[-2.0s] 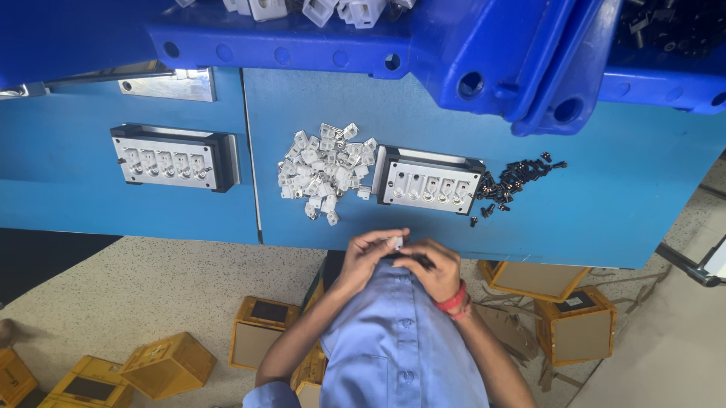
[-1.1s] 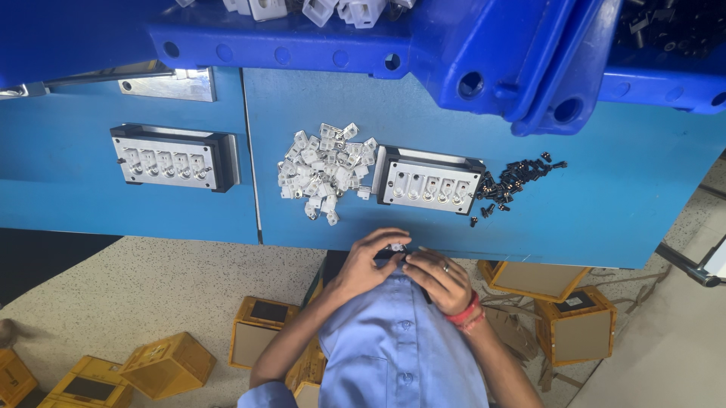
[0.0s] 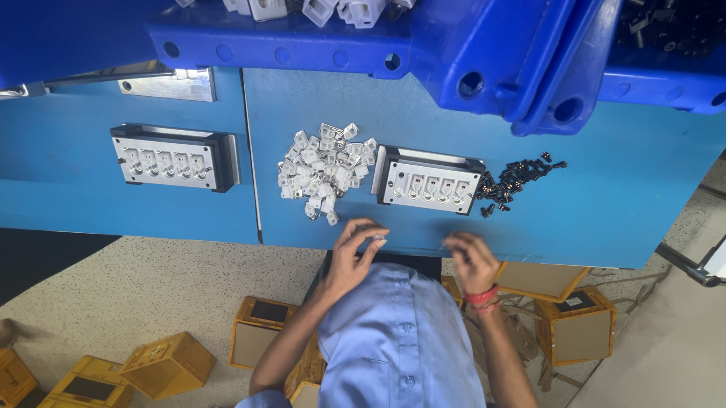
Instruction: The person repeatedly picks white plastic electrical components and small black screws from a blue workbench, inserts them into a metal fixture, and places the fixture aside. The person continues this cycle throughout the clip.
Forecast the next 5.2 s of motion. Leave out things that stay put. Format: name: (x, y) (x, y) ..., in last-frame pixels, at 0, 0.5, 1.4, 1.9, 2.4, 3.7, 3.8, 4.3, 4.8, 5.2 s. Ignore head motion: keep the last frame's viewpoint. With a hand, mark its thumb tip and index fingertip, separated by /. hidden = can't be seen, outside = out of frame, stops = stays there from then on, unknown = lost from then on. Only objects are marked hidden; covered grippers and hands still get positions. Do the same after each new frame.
five-slot metal fixture plate: (431, 187) (431, 187) (431, 187) (431, 187) (235, 213) (95, 162) stops
dark metal tweezers: hidden hidden (424, 257) (480, 266) (512, 304) (488, 227) (477, 235) (428, 254) (453, 242) (472, 233)
white plastic component: (378, 238) (390, 254) (397, 216) (402, 182) hidden hidden hidden hidden hidden hidden
white plastic component: hidden hidden hidden hidden hidden hidden hidden hidden (390, 246) (390, 230)
small black screw: (444, 248) (398, 256) hidden hidden hidden hidden hidden hidden hidden hidden
left hand: (384, 241)/(385, 226) (390, 260)/(402, 241) (396, 226)/(398, 205) (430, 227)/(426, 211) (221, 229)/(230, 219) (349, 231)/(364, 217) (354, 225)/(361, 213) (405, 259)/(408, 244) (393, 252)/(401, 235) (385, 239)/(399, 222)
right hand: (452, 242)/(447, 239) (414, 263)/(406, 255) (425, 287)/(427, 280) (475, 268)/(480, 267) (500, 304)/(509, 303) (470, 220)/(479, 213) (458, 226)/(465, 220) (404, 256)/(417, 247) (410, 286)/(407, 277) (434, 252)/(430, 245)

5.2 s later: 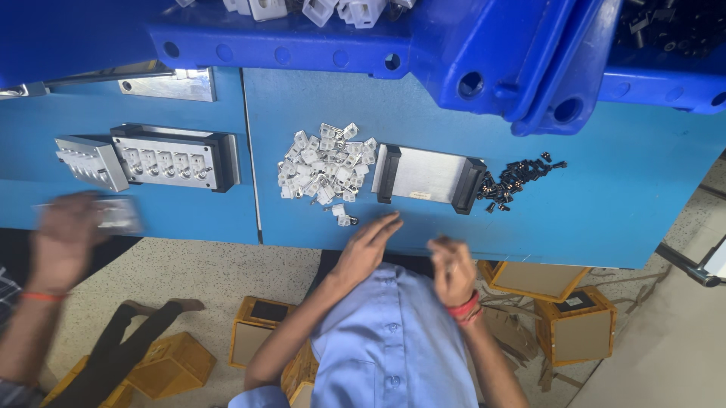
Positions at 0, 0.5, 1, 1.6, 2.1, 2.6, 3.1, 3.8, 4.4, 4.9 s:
five-slot metal fixture plate: (104, 215) (152, 206) (180, 212) (427, 183) (433, 185) stops
dark metal tweezers: (474, 234) (496, 223) (486, 241) (485, 241) (461, 250) (425, 263) (428, 264) (457, 256) (482, 250) (483, 215)
white plastic component: (392, 231) (393, 212) (393, 212) (393, 212) (393, 212) (393, 212) (393, 212) (393, 212) (393, 212) (396, 218)
white plastic component: (345, 220) (345, 220) (345, 220) (345, 220) (345, 220) (361, 243) (403, 257) (401, 246) (403, 177) (404, 181)
left hand: (386, 240)/(400, 222) (243, 222)/(201, 188) (241, 225)/(188, 189) (488, 217)/(484, 156) (357, 235)/(352, 218) (363, 249)/(355, 234) (407, 269)/(414, 248) (407, 257)/(415, 238) (407, 198)/(401, 172) (387, 228)/(397, 210)
right hand: (435, 253)/(431, 245) (484, 216)/(494, 206) (480, 236)/(481, 226) (478, 233)/(482, 227) (447, 244)/(449, 235) (408, 260)/(407, 250) (409, 262)/(416, 254) (421, 280)/(419, 270) (476, 246)/(479, 239) (471, 211)/(481, 198)

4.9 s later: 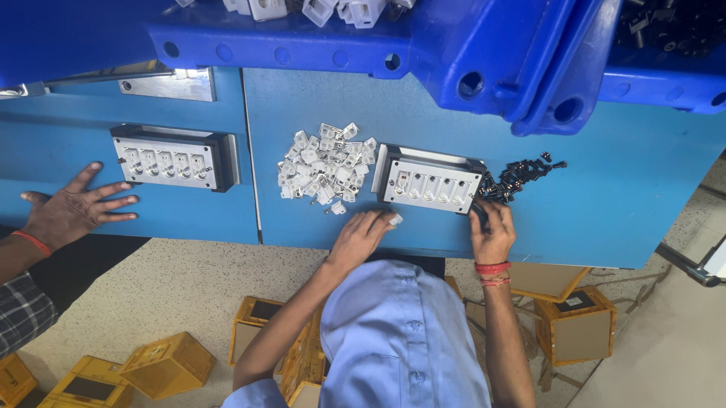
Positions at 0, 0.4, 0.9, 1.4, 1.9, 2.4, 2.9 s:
dark metal tweezers: (481, 215) (471, 230) (457, 239) (422, 255) hidden hidden hidden
white plastic component: (395, 219) (417, 208) (417, 185) stops
white plastic component: (338, 209) (338, 209) (338, 209) (370, 234) (397, 241) (392, 242) (432, 201)
left hand: (385, 229)/(395, 211) (412, 219)/(421, 198) (391, 210)/(383, 190) (377, 239)/(374, 224) (402, 247)/(407, 229) (396, 249)/(405, 229) (350, 219)/(345, 202)
right hand: (470, 211)/(479, 199) (457, 223)/(467, 219) (445, 236)/(450, 228) (404, 260)/(405, 250) (422, 246)/(418, 238) (415, 277)/(411, 269) (425, 210)/(437, 191)

